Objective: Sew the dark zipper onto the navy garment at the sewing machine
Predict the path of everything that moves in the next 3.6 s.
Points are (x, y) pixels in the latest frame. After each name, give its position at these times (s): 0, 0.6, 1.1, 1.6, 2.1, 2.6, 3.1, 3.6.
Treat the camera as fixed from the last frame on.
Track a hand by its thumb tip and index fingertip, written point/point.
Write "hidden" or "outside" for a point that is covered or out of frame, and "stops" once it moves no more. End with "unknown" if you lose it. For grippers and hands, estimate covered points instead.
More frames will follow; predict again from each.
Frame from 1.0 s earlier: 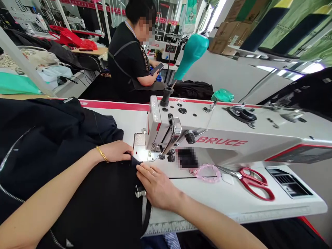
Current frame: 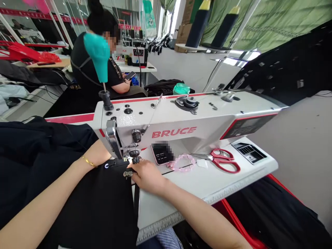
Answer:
navy garment: (57, 173) outside outside outside outside (53, 177) (63, 170) (62, 170)
dark zipper with metal teeth: (136, 194) outside hidden hidden outside (141, 210) (135, 198) (134, 199)
left hand: (116, 147)/(114, 150) outside unknown
right hand: (133, 173)/(129, 171) outside unknown

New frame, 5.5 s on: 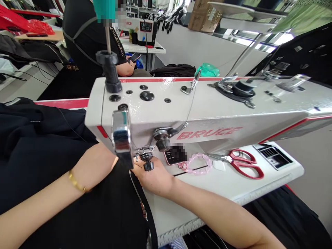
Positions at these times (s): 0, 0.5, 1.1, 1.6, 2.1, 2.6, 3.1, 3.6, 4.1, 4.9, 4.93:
navy garment: (57, 163) (61, 163) (50, 168) (48, 170) (42, 168) (43, 172) (60, 170) (57, 168) (41, 172) (46, 167) (47, 169)
dark zipper with metal teeth: (142, 201) (142, 200) (141, 201) (140, 201) (141, 198) (140, 195) (140, 192) (142, 200) (134, 191) (138, 190) (139, 190)
right hand: (136, 169)/(136, 173) (138, 172)/(137, 174) (139, 171)/(137, 176) (136, 171)/(134, 174) (137, 170)/(135, 174) (137, 170)/(134, 171) (141, 152)/(142, 162) (142, 182)/(134, 187) (139, 183)/(136, 183) (139, 178)/(139, 181) (138, 176)/(138, 179)

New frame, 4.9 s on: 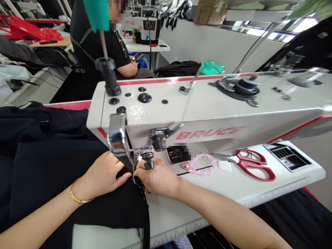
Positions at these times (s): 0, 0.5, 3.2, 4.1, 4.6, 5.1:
navy garment: (57, 166) (9, 173) (42, 220) outside outside outside
dark zipper with metal teeth: (141, 188) (145, 217) (139, 231) (158, 247) outside outside
left hand: (128, 172)/(127, 162) (108, 181)/(112, 166) unknown
right hand: (140, 175)/(140, 178) (128, 184)/(134, 183) outside outside unknown

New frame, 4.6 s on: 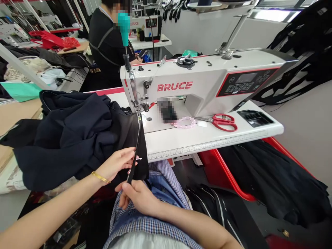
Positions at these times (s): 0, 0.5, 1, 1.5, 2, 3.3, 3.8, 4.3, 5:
navy garment: (75, 138) (75, 138) (80, 141) (81, 140) (81, 142) (80, 140) (94, 130) (95, 124) (104, 120)
dark zipper with metal teeth: (135, 158) (135, 156) (134, 154) (133, 156) (130, 160) (141, 151) (144, 149) (143, 147) (144, 142)
left hand: (134, 152)/(136, 149) (134, 176)/(134, 182) (127, 174)/(121, 180) (128, 178)/(125, 179) (124, 189)/(125, 184) (131, 186)/(137, 186) (140, 135)/(141, 129) (135, 130)/(135, 122) (137, 130)/(142, 125)
right hand: (122, 183)/(114, 194) (138, 172)/(134, 178) (124, 192)/(127, 188) (132, 182)/(132, 182) (132, 181)/(127, 186) (140, 180)/(134, 179) (145, 177)/(140, 173) (144, 174)/(141, 171) (145, 168)/(141, 166)

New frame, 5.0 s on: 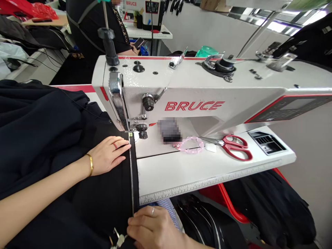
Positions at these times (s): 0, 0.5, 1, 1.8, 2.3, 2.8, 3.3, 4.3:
navy garment: (60, 152) (57, 150) (53, 151) (79, 131) (97, 139) stops
dark zipper with metal teeth: (134, 180) (133, 173) (134, 172) (140, 179) (144, 168) stops
left hand: (123, 155)/(132, 147) (123, 149)/(128, 141) (124, 168)/(132, 157) (144, 153)/(151, 143) (158, 130)/(160, 120) (158, 131)/(160, 121) (156, 132)/(160, 118) (155, 134)/(161, 120)
right hand: (131, 238)/(126, 231) (133, 219)/(127, 213) (135, 215)/(126, 211) (173, 141)/(160, 138) (187, 112)/(178, 119) unknown

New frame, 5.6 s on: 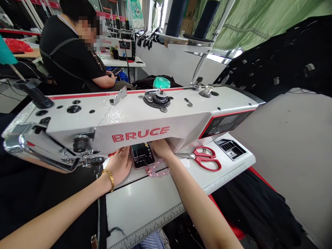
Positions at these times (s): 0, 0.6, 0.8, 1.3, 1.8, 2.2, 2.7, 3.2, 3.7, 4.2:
navy garment: (36, 190) (36, 190) (36, 190) outside hidden outside outside outside outside outside
dark zipper with metal teeth: (101, 214) (101, 214) (101, 214) (93, 198) (94, 224) (96, 221) (96, 221) (96, 221) (88, 246) (70, 238)
left hand: (127, 158)/(132, 144) (128, 159)/(133, 146) (128, 161)/(132, 146) outside/(64, 244) outside outside/(75, 206) outside/(65, 196) (60, 243)/(78, 206) (84, 228)/(97, 201) outside
right hand: (153, 142)/(145, 139) (153, 144)/(143, 138) (153, 143)/(143, 137) outside/(72, 240) outside outside outside outside outside outside

